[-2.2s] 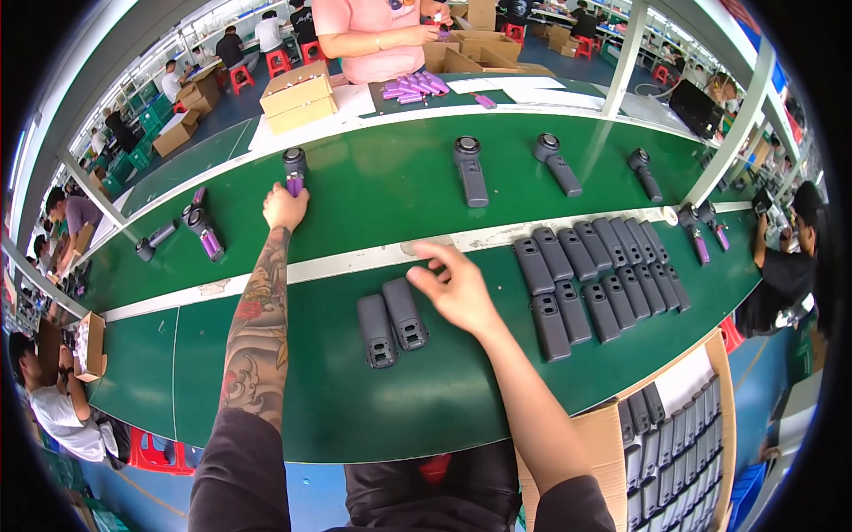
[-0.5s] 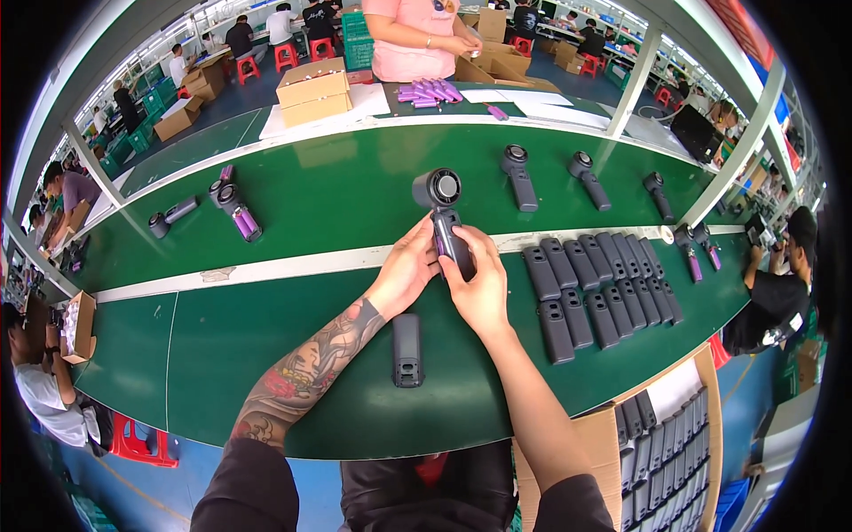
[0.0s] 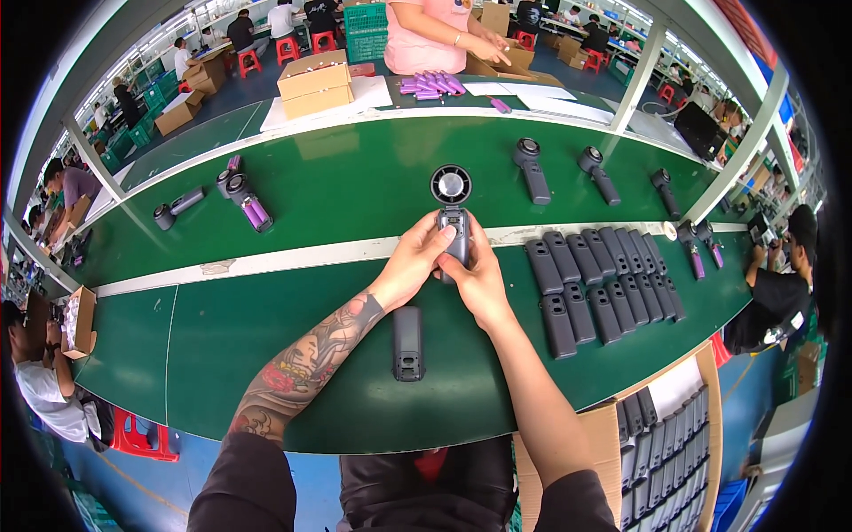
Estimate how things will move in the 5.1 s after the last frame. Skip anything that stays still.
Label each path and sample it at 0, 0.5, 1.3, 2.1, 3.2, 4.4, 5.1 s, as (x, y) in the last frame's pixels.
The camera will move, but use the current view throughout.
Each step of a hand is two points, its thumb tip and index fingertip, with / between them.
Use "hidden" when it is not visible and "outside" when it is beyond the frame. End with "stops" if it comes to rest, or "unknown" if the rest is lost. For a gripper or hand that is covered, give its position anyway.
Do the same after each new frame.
handheld fan body with purple battery: (453, 217) (458, 217) (512, 191) (661, 236) stops
handheld fan body with purple battery: (246, 199) (246, 199) (268, 189) (376, 196) (436, 214) (470, 219) (546, 169)
dark gray handle cover: (454, 245) (460, 241) (509, 204) (658, 246) stops
dark gray handle cover: (407, 343) (407, 343) (407, 343) (442, 283) (444, 247) (472, 235) (551, 182)
left hand: (454, 240)/(458, 221) (462, 250)/(460, 220) (285, 210)/(256, 190) (382, 207)/(382, 199) (436, 228)/(446, 213) (406, 214)/(420, 210) (408, 218)/(422, 217)
right hand: (445, 264)/(461, 218) (448, 262)/(459, 216) (491, 240)/(497, 224) (434, 285)/(435, 258) (443, 261)/(453, 224) (470, 242)/(460, 235) (665, 376)/(666, 364)

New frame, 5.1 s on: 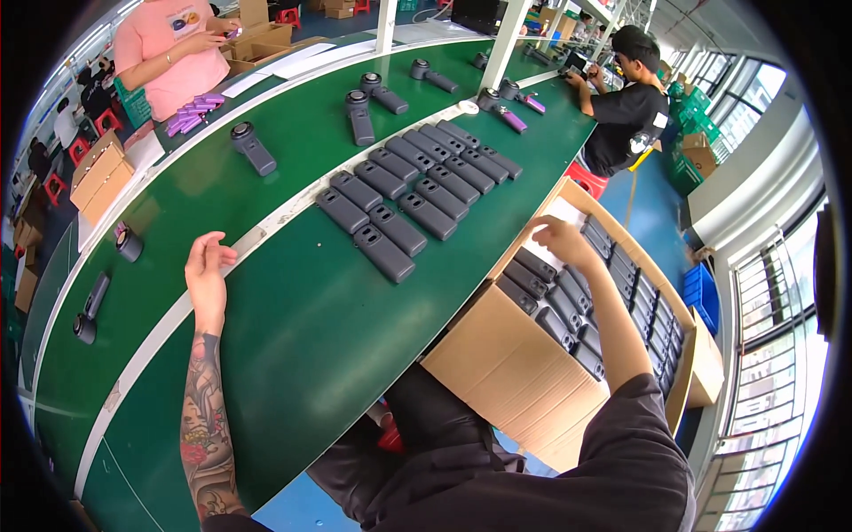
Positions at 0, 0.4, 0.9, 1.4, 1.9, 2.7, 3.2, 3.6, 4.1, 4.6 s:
handheld fan body with purple battery: (128, 242) (128, 242) (128, 242) (128, 242) (128, 242) (128, 242) (128, 242) (128, 242) (181, 180) (189, 207)
dark gray handle cover: hidden hidden hidden hidden hidden (280, 302) (263, 307) (257, 321) stops
dark gray handle cover: hidden hidden hidden hidden hidden (303, 292) (287, 276) (273, 287) (275, 296) (275, 296)
dark gray handle cover: (535, 265) (533, 262) (535, 268) (530, 264) (517, 284) (305, 268) (303, 248) (272, 264) (259, 233) (267, 199)
left hand: (212, 245)/(224, 236) (215, 246)/(226, 239) (216, 245)/(228, 241) (217, 245)/(228, 242) (219, 246)/(230, 241) (243, 262)/(257, 258) (262, 278)/(260, 278) (202, 247)/(199, 238) (201, 181)/(174, 185) (154, 209)/(172, 204)
right hand: (538, 229)/(533, 218) (536, 270)/(535, 245) (534, 275)/(533, 262) (526, 286)/(531, 276) (512, 302)/(518, 285) (297, 284)/(300, 274) (287, 270)/(295, 256) (281, 274)/(293, 271) (259, 233)/(257, 226) (280, 212)/(275, 195)

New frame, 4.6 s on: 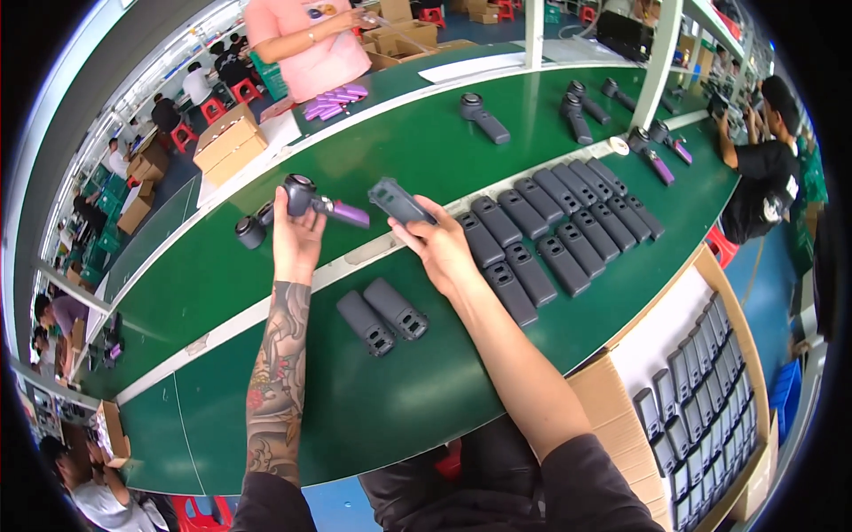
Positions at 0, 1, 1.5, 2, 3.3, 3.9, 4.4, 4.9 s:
handheld fan body with purple battery: (317, 201) (279, 243) (320, 235) (321, 233) (594, 164) stops
dark gray handle cover: (402, 205) (319, 254) (353, 247) (346, 249) (595, 178) stops
left hand: (281, 192)/(301, 190) (337, 213)/(357, 198) (397, 245)/(391, 214) (390, 234)/(394, 230) (350, 222)/(367, 221) (354, 224)/(371, 225) unknown
right hand: (413, 225)/(410, 205) (389, 257)/(373, 224) (400, 260)/(391, 222) (393, 250)/(387, 221) (438, 312)/(423, 300) (720, 306)/(714, 301) (714, 316)/(713, 301) (717, 320)/(710, 297)

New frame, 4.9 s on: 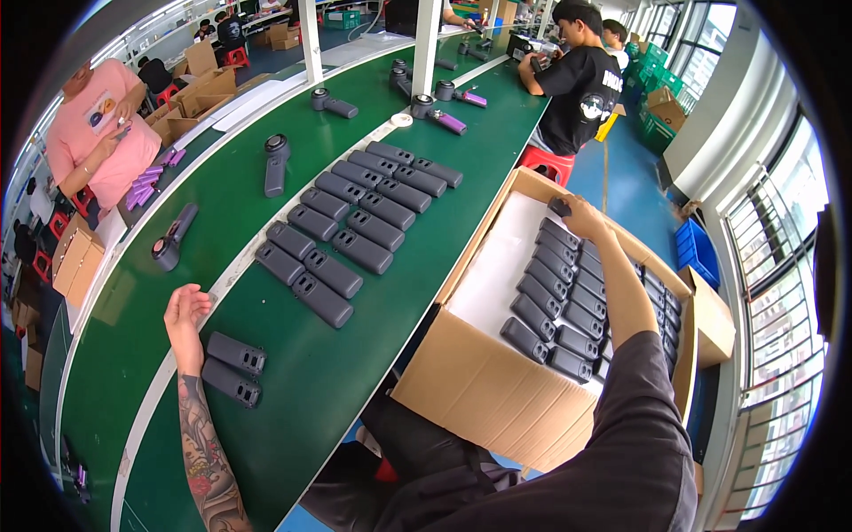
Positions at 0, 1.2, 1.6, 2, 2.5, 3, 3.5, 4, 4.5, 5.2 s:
dark gray handle cover: (230, 383) (230, 383) (230, 383) (230, 383) (230, 383) (230, 383) (230, 383) (230, 383) (222, 402) (184, 430)
dark gray handle cover: (236, 354) (236, 354) (236, 354) (236, 354) (236, 354) (236, 354) (236, 354) (236, 354) (232, 378) (191, 403)
bunch of dark gray handle covers: (560, 209) (550, 229) (556, 225) (547, 243) (550, 239) (539, 257) (536, 276) (533, 274) (446, 250) (230, 325)
right hand: (564, 225)/(547, 209) (553, 244)/(550, 222) (560, 245)/(557, 223) (558, 261)/(555, 237) (554, 262)/(551, 238) (545, 276)/(544, 245) (544, 298)/(542, 263) (539, 298)/(539, 260) (437, 281)/(440, 235) (230, 348)/(235, 311)

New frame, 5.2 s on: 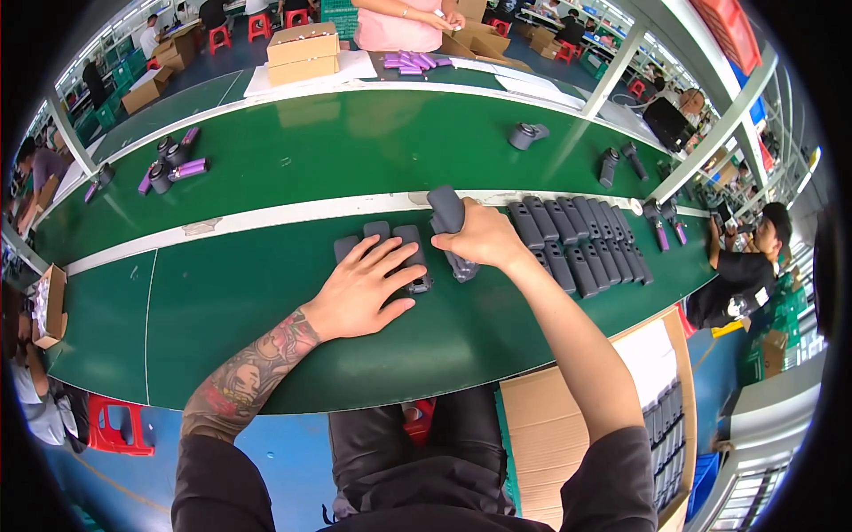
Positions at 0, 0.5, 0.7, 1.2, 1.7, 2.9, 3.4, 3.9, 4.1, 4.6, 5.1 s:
dark gray handle cover: (350, 262) (299, 258) stops
dark gray handle cover: (379, 250) (323, 249) stops
bunch of dark gray handle covers: (453, 229) (459, 214) (472, 217) (483, 218) (497, 213) (481, 225) (471, 256) (652, 401) hidden hidden hidden
dark gray handle cover: (411, 257) (359, 252) stops
dark gray handle cover: hidden (444, 247) (391, 255) stops
left hand: (405, 300)/(419, 269) (406, 294)/(415, 264) (405, 294)/(414, 264) (402, 293)/(411, 264) (398, 294)/(407, 264) (373, 290)/(386, 262) (356, 281)/(368, 255) (368, 306)/(384, 285) (367, 305)/(383, 286) (365, 305)/(381, 287) (374, 304)/(388, 288)
right hand: (440, 244)/(460, 223) (446, 232)/(469, 212) (459, 234)/(482, 214) (476, 233)/(497, 213) (498, 231)/(517, 206) (476, 249)/(500, 225) (459, 287)/(496, 258) (634, 398)/(641, 389) (614, 421)/(626, 408) (616, 422)/(629, 398) (603, 442)/(611, 414)

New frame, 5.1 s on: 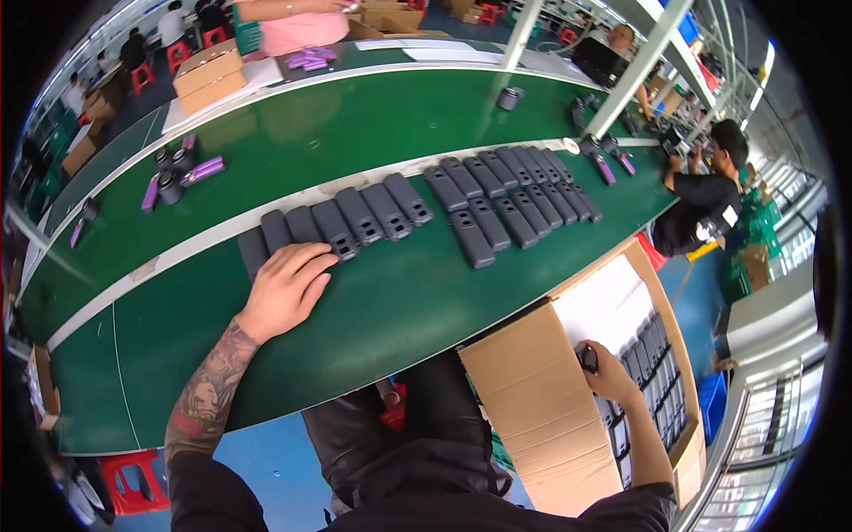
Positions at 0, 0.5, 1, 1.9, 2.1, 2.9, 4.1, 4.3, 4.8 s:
handheld fan body with purple battery: (188, 180) (188, 180) (188, 180) (188, 180) (188, 180) (224, 157) (270, 148) (282, 148) (306, 139)
bunch of dark gray handle covers: (587, 358) (603, 334) (237, 263) (259, 323) (253, 264) (327, 173) (298, 184) (304, 183) (324, 170)
dark gray handle cover: hidden hidden hidden (188, 274) (161, 299) (207, 280) stops
left hand: (324, 278)/(333, 261) (315, 265)/(320, 255) (189, 257)/(195, 246) (185, 274)/(191, 259) (172, 265)/(179, 267) (219, 164)/(205, 162) (261, 139)/(278, 129) (283, 148)/(287, 125) (333, 182)/(324, 145)
right hand: (582, 372)/(584, 345) (600, 325)/(605, 292) (221, 264)/(229, 234) (268, 323)/(250, 293) (250, 282)/(246, 257) (340, 172)/(327, 173) (303, 208)/(297, 172) (303, 209)/(302, 174) (324, 192)/(328, 148)

